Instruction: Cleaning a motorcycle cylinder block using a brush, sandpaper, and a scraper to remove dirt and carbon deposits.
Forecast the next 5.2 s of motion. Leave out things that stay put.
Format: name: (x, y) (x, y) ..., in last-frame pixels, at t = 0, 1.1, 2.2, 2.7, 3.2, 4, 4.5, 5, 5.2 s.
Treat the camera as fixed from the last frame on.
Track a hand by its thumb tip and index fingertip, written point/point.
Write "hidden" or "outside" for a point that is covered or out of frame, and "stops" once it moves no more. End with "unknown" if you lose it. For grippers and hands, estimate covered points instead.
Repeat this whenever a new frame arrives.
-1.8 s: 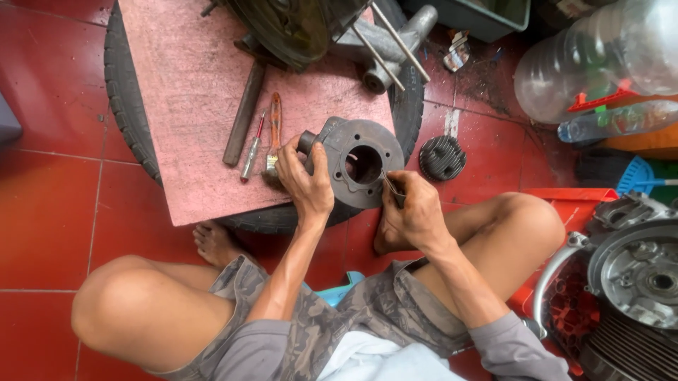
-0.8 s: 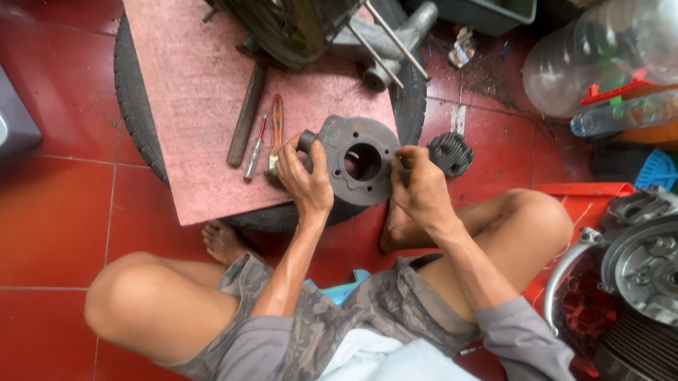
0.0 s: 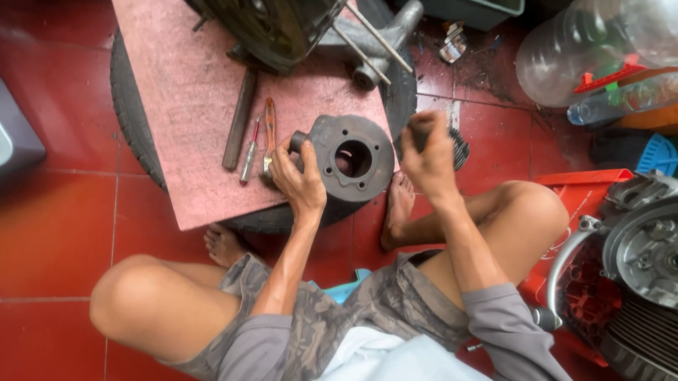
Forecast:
orange-handled paintbrush: (269, 144) (269, 144) (359, 175) (413, 177) (417, 168) (429, 168) (418, 173) (408, 189) (422, 185)
dark gray sandpaper piece: (417, 138) (387, 162) hidden hidden hidden hidden hidden hidden hidden
left hand: (310, 144)/(300, 141) (308, 143)/(293, 138) (363, 191)/(363, 174) (281, 152)/(276, 129) (267, 153)/(262, 135) (268, 153)/(261, 137) (279, 152)/(272, 137) (296, 156)/(292, 138) (309, 157)/(304, 140)
right hand: (403, 132)/(414, 119) (381, 153)/(392, 144) (425, 187)/(401, 163) (381, 184)/(383, 190) (380, 175)/(380, 180) (390, 165)/(388, 157) (376, 185)/(376, 185) (373, 197)/(374, 200) (391, 175)/(397, 196)

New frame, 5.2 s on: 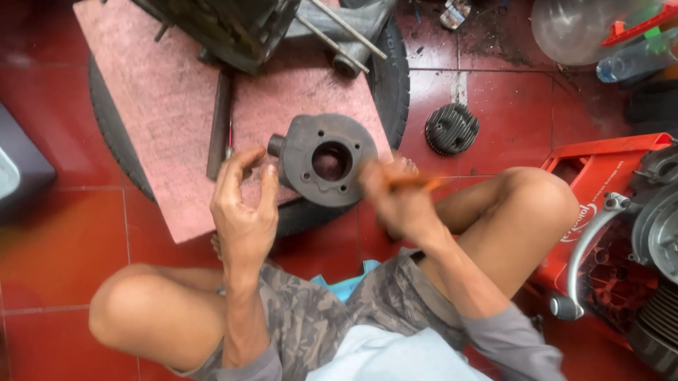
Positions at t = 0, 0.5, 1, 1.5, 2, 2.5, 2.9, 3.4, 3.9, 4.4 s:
orange-handled paintbrush: (400, 183) (338, 259) (335, 249) (252, 163) (247, 151) stops
dark gray sandpaper piece: hidden hidden hidden (439, 200) (407, 205) (372, 210) (374, 186) (375, 188) (371, 173) (371, 172)
left hand: (272, 167)/(265, 150) (360, 271)/(371, 232) (333, 252)/(339, 238) (255, 148)/(248, 137) (423, 218)/(410, 196) (359, 199)/(359, 200) (282, 175)/(275, 156) (292, 177)/(282, 157) stops
right hand: (369, 174)/(378, 195) (343, 298)/(343, 292) (318, 285)/(327, 279) (494, 136)/(438, 120) (447, 145)/(398, 156) (374, 234)/(362, 224) (372, 200)/(358, 189) (361, 199)/(352, 185) (364, 189)/(355, 185) (370, 181)/(361, 177)

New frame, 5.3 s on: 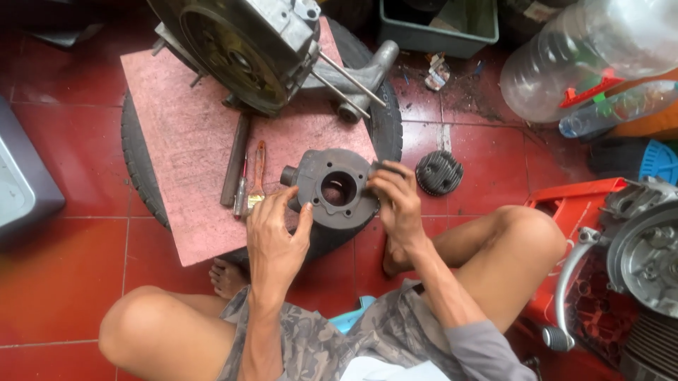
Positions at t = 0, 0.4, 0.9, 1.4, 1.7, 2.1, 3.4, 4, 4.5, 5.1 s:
dark gray sandpaper piece: (381, 174) (376, 182) (376, 195) (376, 176) (379, 173) (377, 187) (378, 171) (380, 170) (381, 196) (377, 189)
right hand: (373, 184)/(367, 183) (373, 188)/(365, 191) (377, 201)/(366, 207) (374, 179)/(366, 183) (374, 181)/(366, 183) (374, 195)/(366, 199) (375, 180)/(366, 183) (373, 178)/(366, 181) (373, 207)/(364, 208) (374, 197)/(363, 201)

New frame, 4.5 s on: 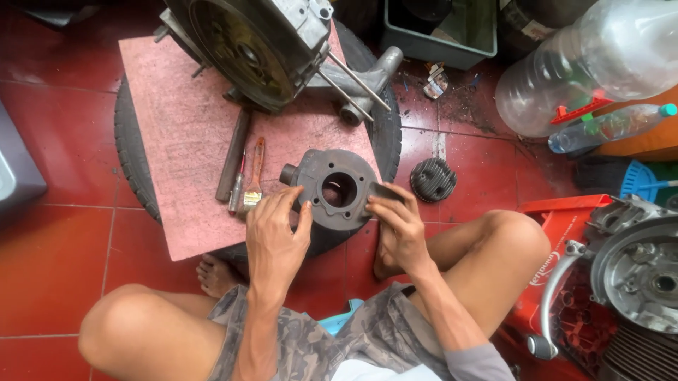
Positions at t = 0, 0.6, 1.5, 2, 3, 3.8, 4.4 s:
dark gray sandpaper piece: (383, 197) (379, 189) (378, 193) (391, 232) (356, 213) (364, 201) (365, 204)
left hand: (307, 204)/(303, 189) (310, 204)/(306, 189) (329, 214)/(304, 188) (324, 207)/(303, 186) (308, 162)/(315, 149) stops
right hand: (374, 207)/(366, 208) (376, 197)/(365, 200) (375, 203)/(363, 205) (399, 240)/(391, 237) (367, 226)/(349, 221) (371, 207)/(355, 203) (376, 211)/(358, 205)

